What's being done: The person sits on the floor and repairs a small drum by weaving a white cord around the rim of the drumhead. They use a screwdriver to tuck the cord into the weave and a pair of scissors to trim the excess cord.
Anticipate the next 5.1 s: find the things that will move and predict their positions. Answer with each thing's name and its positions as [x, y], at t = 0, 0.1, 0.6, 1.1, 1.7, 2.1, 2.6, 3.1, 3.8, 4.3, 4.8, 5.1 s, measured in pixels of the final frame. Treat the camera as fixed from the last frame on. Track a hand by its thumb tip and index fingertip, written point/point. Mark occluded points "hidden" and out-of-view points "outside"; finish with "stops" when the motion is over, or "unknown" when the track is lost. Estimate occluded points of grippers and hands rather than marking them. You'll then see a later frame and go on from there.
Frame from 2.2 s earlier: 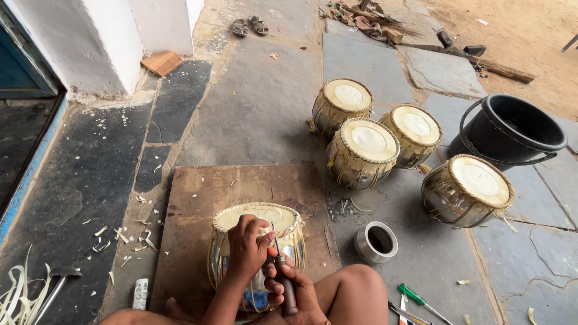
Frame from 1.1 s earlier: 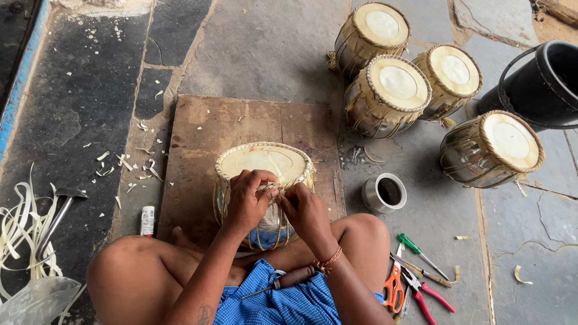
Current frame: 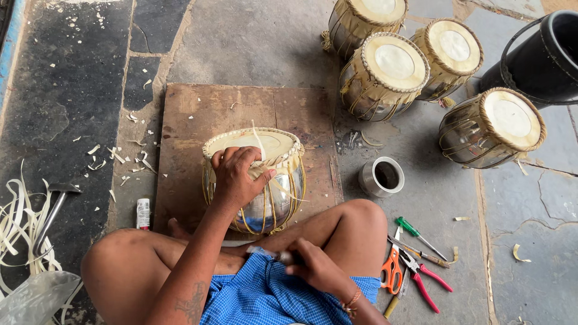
small metal drum with braided rim: [254, 179] [254, 178] [254, 177] [253, 179] [253, 180] [250, 176] [262, 168] [260, 175] [257, 179] stops
awl-like screwdriver with brown wooden handle: [287, 258] [302, 231] [301, 205] [304, 201] [288, 205] [273, 202] [283, 227] stops
white weaving cord strip: [260, 149] [260, 148] [259, 150] [258, 148] [256, 150] [259, 156] [280, 183] [277, 184] [277, 188] [277, 186] stops
left hand: [275, 171]/[260, 156] [274, 171]/[259, 155] [277, 173]/[258, 158] [278, 175]/[256, 163] [272, 171]/[253, 166] [265, 169]/[259, 167] [275, 180]/[280, 175] [271, 176]/[280, 163] [277, 187]/[274, 179] [269, 183]/[263, 180] stops
right hand: [285, 271]/[288, 252] [300, 245]/[300, 233] [302, 221]/[305, 195] [303, 217]/[303, 192] [285, 211]/[286, 189] [266, 224]/[277, 191] [284, 188]/[281, 193] [283, 187]/[284, 191] [282, 188]/[285, 187] [288, 184]/[289, 182] [287, 183]/[287, 181] [281, 184]/[281, 176]

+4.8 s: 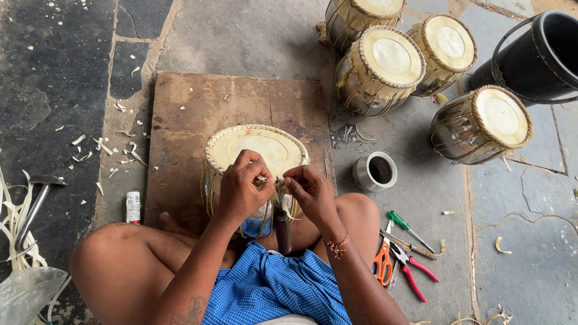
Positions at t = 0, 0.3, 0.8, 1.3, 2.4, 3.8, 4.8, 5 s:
small metal drum with braided rim: [256, 178] [255, 178] [252, 173] [250, 171] [261, 180] [252, 161] [261, 179] [262, 179]
awl-like screwdriver with brown wooden handle: [283, 227] [283, 227] [283, 227] [288, 215] [296, 261] [372, 198] [372, 165] [315, 167]
white weaving cord strip: [276, 181] [276, 180] [276, 184] [269, 168] [281, 202] [270, 199] [278, 253] [278, 253]
left hand: [270, 179]/[264, 179] [271, 179]/[265, 177] [279, 178]/[264, 166] [273, 167]/[269, 154] [281, 189]/[282, 176] [271, 185]/[269, 177] [263, 201]/[263, 190] [260, 206]/[260, 192]
right hand: [287, 180]/[286, 178] [281, 181]/[281, 173] [288, 180]/[296, 178] [276, 207]/[269, 192] [295, 199]/[298, 197] [374, 216]/[375, 199] [398, 147]/[403, 131] [335, 144]/[334, 137]

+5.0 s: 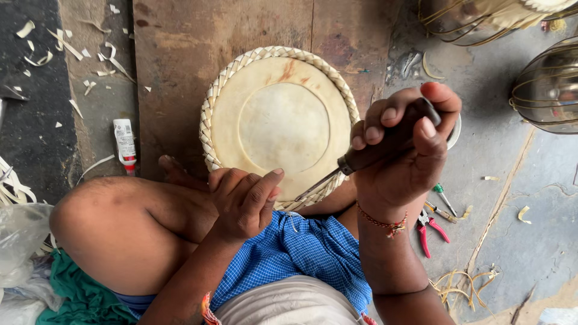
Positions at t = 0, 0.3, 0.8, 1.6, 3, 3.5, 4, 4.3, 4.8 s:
small metal drum with braided rim: [280, 129] [276, 122] [274, 127] [281, 158] [270, 144] stops
awl-like screwdriver with brown wooden handle: [375, 152] [335, 135] [287, 140] [284, 191] [266, 170] stops
white weaving cord strip: [289, 217] [289, 217] [289, 217] [289, 217] [245, 184] [244, 186] [243, 187] [250, 217] [255, 216]
left hand: [278, 189]/[280, 167] [279, 183]/[280, 163] [276, 173]/[277, 155] [272, 203]/[272, 188] [249, 177]/[244, 177] unknown
right hand: [427, 127]/[424, 108] [389, 107]/[379, 90] [324, 73]/[313, 100] [301, 173]/[302, 133] [266, 224]/[264, 214] unknown

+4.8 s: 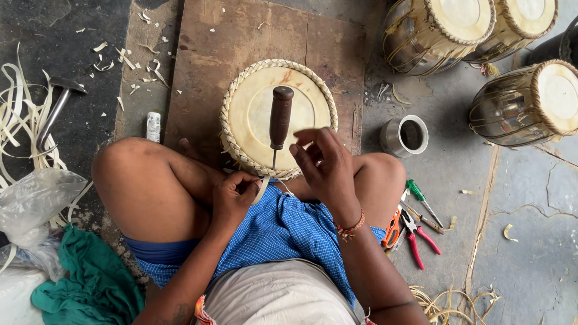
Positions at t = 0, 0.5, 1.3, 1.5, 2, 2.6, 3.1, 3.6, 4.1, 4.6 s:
small metal drum with braided rim: [278, 121] [278, 121] [278, 121] [278, 121] [279, 119] [283, 108] [285, 105] [283, 99] [283, 103] [282, 106]
awl-like screwdriver with brown wooden handle: [279, 125] [285, 123] [283, 124] [288, 125] [287, 117] [308, 204] [299, 194] stops
white weaving cord strip: [261, 190] [265, 189] [265, 188] [265, 188] [274, 176] [287, 159] [290, 145] [290, 129] [308, 121] [307, 123]
left hand: [259, 181]/[258, 181] [259, 185]/[260, 185] [265, 182]/[267, 180] [266, 179]/[264, 179] [272, 176]/[286, 168] [283, 151]/[291, 134] [283, 147]/[289, 133] [286, 140]/[288, 130] [293, 141]/[293, 121] [293, 138]/[289, 126]
right hand: [292, 146]/[298, 135] [286, 92]/[287, 77] [287, 93]/[284, 80] [296, 92]/[282, 85] [281, 108]/[306, 85] [287, 220]/[276, 200] [307, 130]/[310, 123] [303, 133]/[310, 112] [300, 124]/[304, 112] [345, 115]/[347, 127]

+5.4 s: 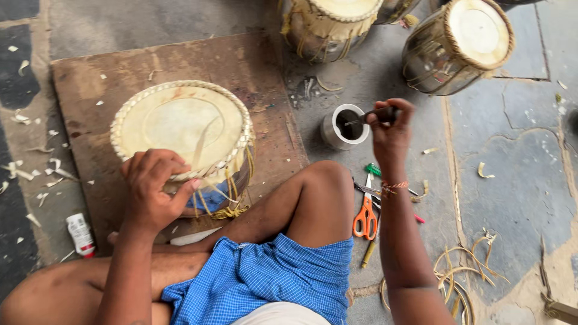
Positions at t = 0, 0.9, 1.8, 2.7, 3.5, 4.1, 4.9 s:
small metal drum with braided rim: [184, 146] [165, 142] [167, 138] [186, 162] [192, 168] stops
awl-like screwdriver with brown wooden handle: [373, 117] [248, 117] [136, 128] [183, 194] stops
white weaving cord strip: [201, 149] [202, 163] [212, 180] [218, 221] [217, 233] [215, 227] [214, 219]
left hand: [199, 182]/[186, 173] [206, 205]/[199, 195] [214, 199]/[208, 194] [210, 217]/[202, 210] [229, 236]/[222, 239] unknown
right hand: [369, 116]/[389, 103] [288, 72]/[279, 73] [147, 86]/[143, 104] [229, 238]/[231, 231] [231, 255]/[228, 247] [216, 240]/[217, 234] [246, 219]/[250, 216]

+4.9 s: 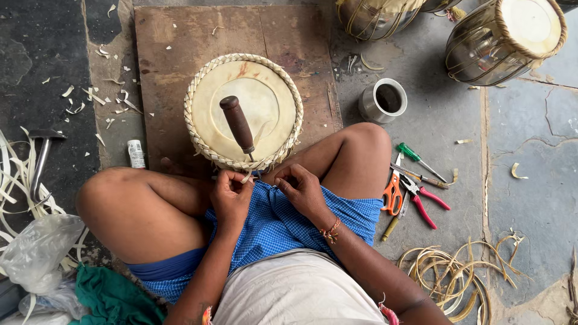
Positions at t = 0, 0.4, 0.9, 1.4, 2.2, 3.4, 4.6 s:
awl-like screwdriver with brown wooden handle: [239, 128] [239, 128] [239, 128] [245, 123] [282, 198] [267, 179] [269, 114]
left hand: [253, 179]/[244, 179] [258, 181]/[250, 181] [231, 162]/[220, 154] [246, 95]/[221, 64] [260, 96]/[236, 64] [260, 171]/[249, 165] [265, 174]/[263, 159]
right hand: [276, 182]/[280, 180] [269, 184]/[271, 178] [268, 169]/[273, 161] [234, 120]/[240, 91] [253, 232]/[236, 213] [290, 166]/[290, 157] [277, 125]/[297, 91]

